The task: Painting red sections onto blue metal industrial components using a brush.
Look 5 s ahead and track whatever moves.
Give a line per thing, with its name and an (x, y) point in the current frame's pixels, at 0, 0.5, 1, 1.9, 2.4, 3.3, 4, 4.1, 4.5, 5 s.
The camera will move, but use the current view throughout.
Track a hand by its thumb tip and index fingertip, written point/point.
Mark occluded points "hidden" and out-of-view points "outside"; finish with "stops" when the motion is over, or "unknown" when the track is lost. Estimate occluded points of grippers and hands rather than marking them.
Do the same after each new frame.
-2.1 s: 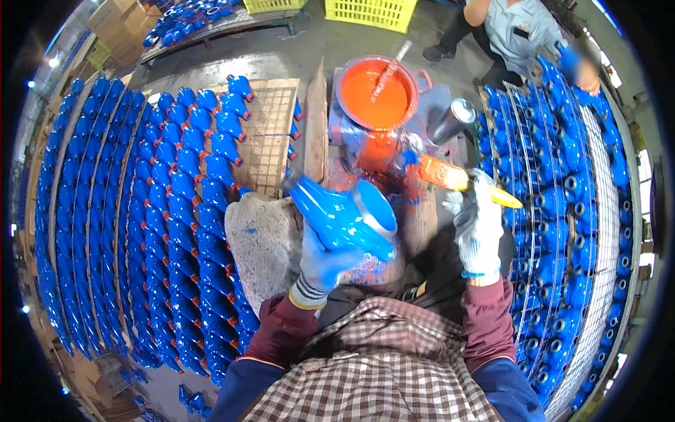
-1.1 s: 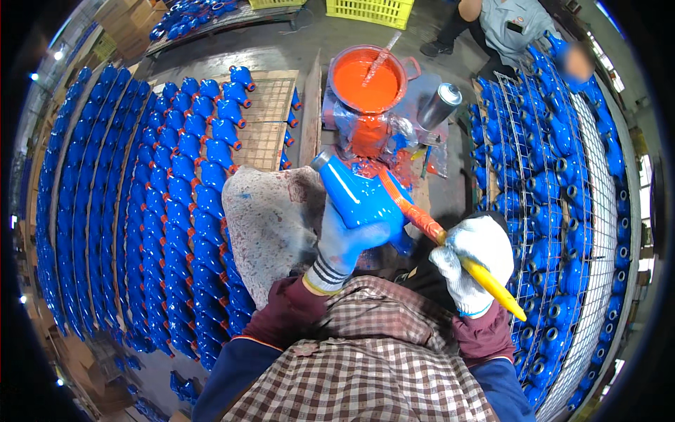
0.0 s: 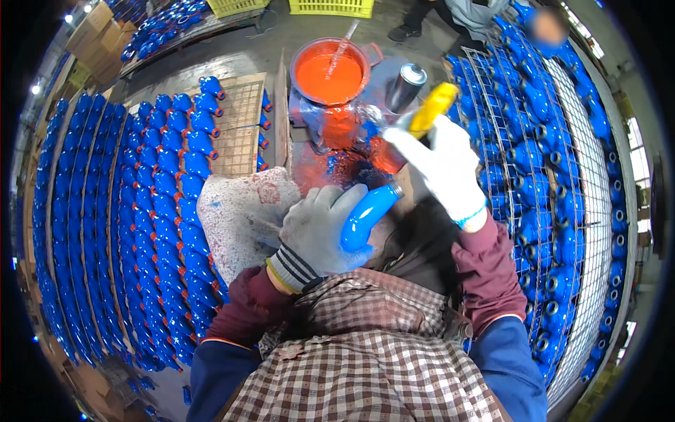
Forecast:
yellow-handled paintbrush: (413, 129) (444, 180) (409, 168) (431, 149) (457, 191) (468, 150) (426, 139) (428, 141) (428, 145) (453, 160)
blue metal valve housing: (361, 219) (355, 214) (383, 235) (382, 229) (364, 231) (325, 157) (341, 145) (339, 148) (342, 151) (338, 160)
left hand: (365, 244)/(363, 188) (366, 241)/(350, 179) (324, 219)/(367, 199) (381, 242)/(394, 208) (361, 267)/(362, 188) (352, 207)/(312, 123) (348, 167)/(329, 130) (346, 171)/(333, 137) (347, 174)/(337, 145) (346, 177)/(357, 178)
right hand: (394, 145)/(407, 134) (417, 178)/(428, 169) (412, 167)/(391, 170) (417, 162)/(418, 152) (461, 189)/(465, 181) (490, 152)/(477, 143) (435, 125)/(433, 127) (439, 127)/(438, 132) (437, 130)/(436, 135) (455, 155)/(467, 150)

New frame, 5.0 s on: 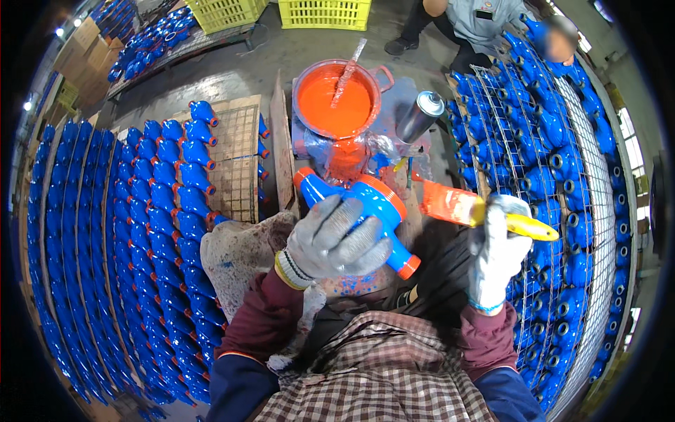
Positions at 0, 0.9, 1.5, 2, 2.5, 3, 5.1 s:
yellow-handled paintbrush: (483, 213) (452, 255) (457, 234) (458, 232) (479, 138) (447, 105) (458, 215)
blue metal valve housing: (359, 216) (361, 211) (326, 205) (338, 210) (335, 206) (322, 202) (323, 208)
metal spray can: (420, 117) (420, 117) (420, 117) (420, 117) (420, 117) (420, 114) (422, 234)
left hand: (367, 232)/(384, 239) (371, 234)/(360, 209) (323, 208)/(317, 178) (308, 190)/(329, 179) (311, 186)/(323, 174) (293, 181)/(309, 172) (293, 184)/(317, 178)
right hand: (486, 209)/(497, 201) (433, 266)/(451, 255) (464, 234)/(470, 223) (465, 234)/(469, 223) (461, 156)/(463, 141) (407, 113)/(442, 96) (430, 225)/(429, 207)

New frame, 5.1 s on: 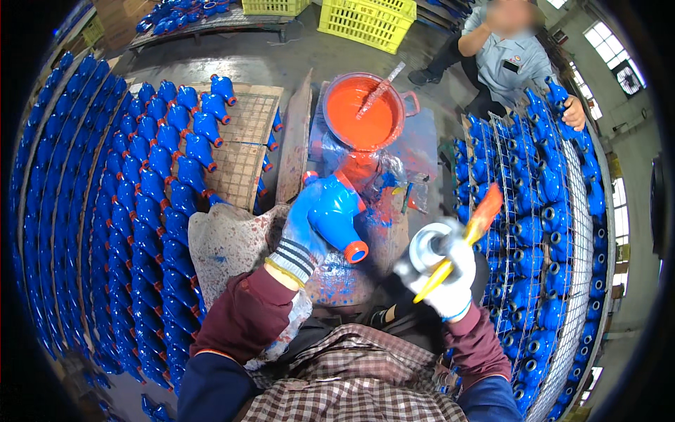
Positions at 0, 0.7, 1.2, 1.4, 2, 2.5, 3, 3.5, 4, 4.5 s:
yellow-handled paintbrush: (464, 241) (484, 146) (419, 229) (415, 232) (400, 248) (467, 238) (482, 255) (562, 293) (602, 194) (598, 168)
blue metal valve housing: (333, 211) (324, 211) (341, 217) (339, 215) (324, 210) (152, 170) (236, 174) (236, 181) (229, 187) (229, 187)
blue metal valve housing: hidden hidden hidden hidden hidden hidden hidden hidden (602, 207) (589, 174)
metal spray can: (427, 253) (432, 131) stops
left hand: (311, 181)/(333, 181) (308, 185)/(326, 181) (335, 199)/(346, 192) (334, 200)/(343, 191) (295, 177)/(319, 168) (147, 168)/(153, 155) (249, 179)/(222, 178) (316, 148)/(305, 134) (212, 146)/(207, 135) (154, 249)/(147, 239)
right hand: (438, 246)/(438, 230) (473, 150)/(477, 140) (405, 236)/(413, 219) (395, 236)/(406, 218) (396, 263)/(399, 255) (465, 244)/(470, 234) (479, 261)/(486, 248) (550, 299)/(555, 288) (593, 198)/(596, 190) (588, 172)/(591, 180)

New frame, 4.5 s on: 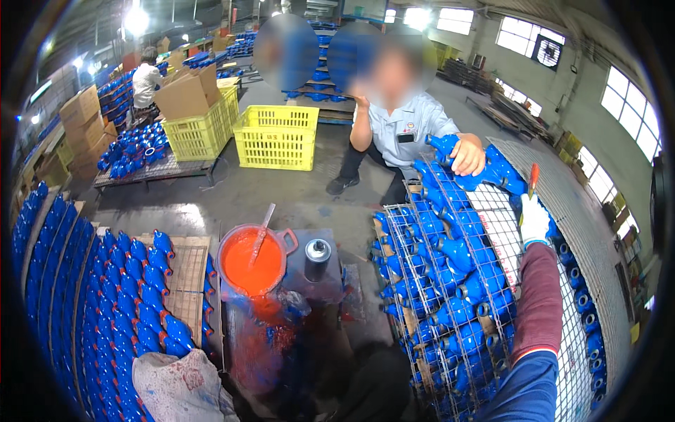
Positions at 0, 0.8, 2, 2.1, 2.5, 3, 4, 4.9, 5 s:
yellow-handled paintbrush: (532, 185) (544, 356) (283, 281) (283, 280) (280, 296) (306, 371) outside (289, 343) (287, 344)
blue metal valve housing: (524, 198) (421, 401) (181, 343) (181, 343) (180, 352) (240, 392) (239, 396) (269, 403) (269, 405)
left hand: (133, 372)/(127, 364) (234, 400)/(250, 362) (164, 341)/(187, 324) (164, 340)/(188, 323) (159, 335)/(197, 333) (270, 407)/(228, 375) (213, 382)/(247, 361) outside/(264, 381) outside/(266, 383)
right hand: (520, 199)/(529, 202) (465, 389)/(519, 368) (276, 282)/(285, 281) (277, 282)/(286, 282) (274, 296)/(283, 291) (294, 367)/(304, 355) outside (280, 355)/(288, 348) (276, 354)/(287, 348)

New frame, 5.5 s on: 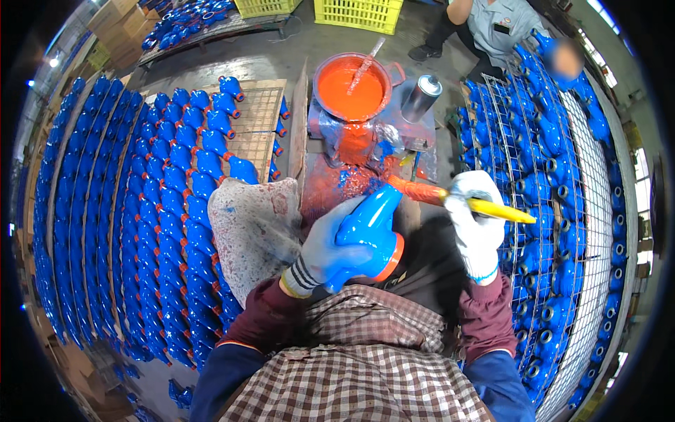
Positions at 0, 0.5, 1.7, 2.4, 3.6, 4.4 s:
yellow-handled paintbrush: (459, 202) (428, 189) (466, 218) (434, 192) (451, 181) (478, 198)
blue metal valve housing: (366, 241) (406, 242) (386, 235) (376, 283) (359, 225) (220, 105)
left hand: (371, 255)/(367, 200) (333, 234)/(391, 212) (390, 263)/(394, 208) (358, 316)/(386, 237) (354, 245)/(361, 243) (223, 95)/(241, 87)
right hand: (443, 200)/(456, 192) (424, 191)/(413, 189) (437, 216)/(449, 208) (454, 191)/(440, 176) (432, 183)/(451, 172) (498, 191)/(486, 205)

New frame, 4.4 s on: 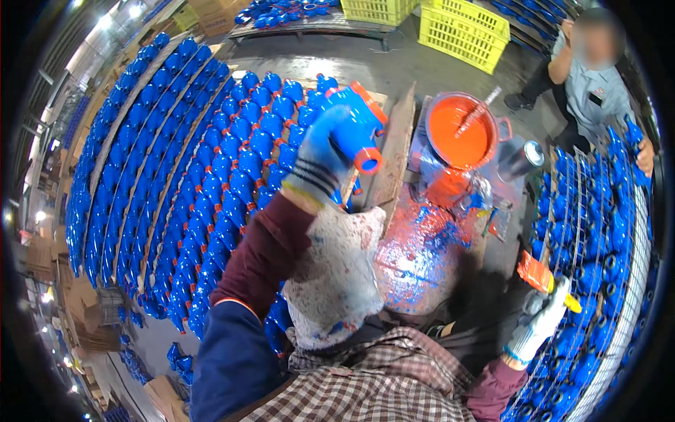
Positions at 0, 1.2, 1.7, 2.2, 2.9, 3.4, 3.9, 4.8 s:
yellow-handled paintbrush: (548, 283) hidden hidden hidden hidden (566, 363) (535, 312) (536, 165)
blue metal valve housing: (350, 124) (356, 175) (339, 160) stops
blue metal valve housing: hidden hidden hidden hidden hidden (516, 314) (447, 219) (395, 207)
left hand: (341, 106)/(357, 101) (391, 127)/(389, 123) (286, 136)/(292, 134) (233, 185)/(230, 182) (390, 264)/(407, 220) (489, 345)/(502, 293) (394, 172)/(491, 198) (371, 189)/(395, 186)

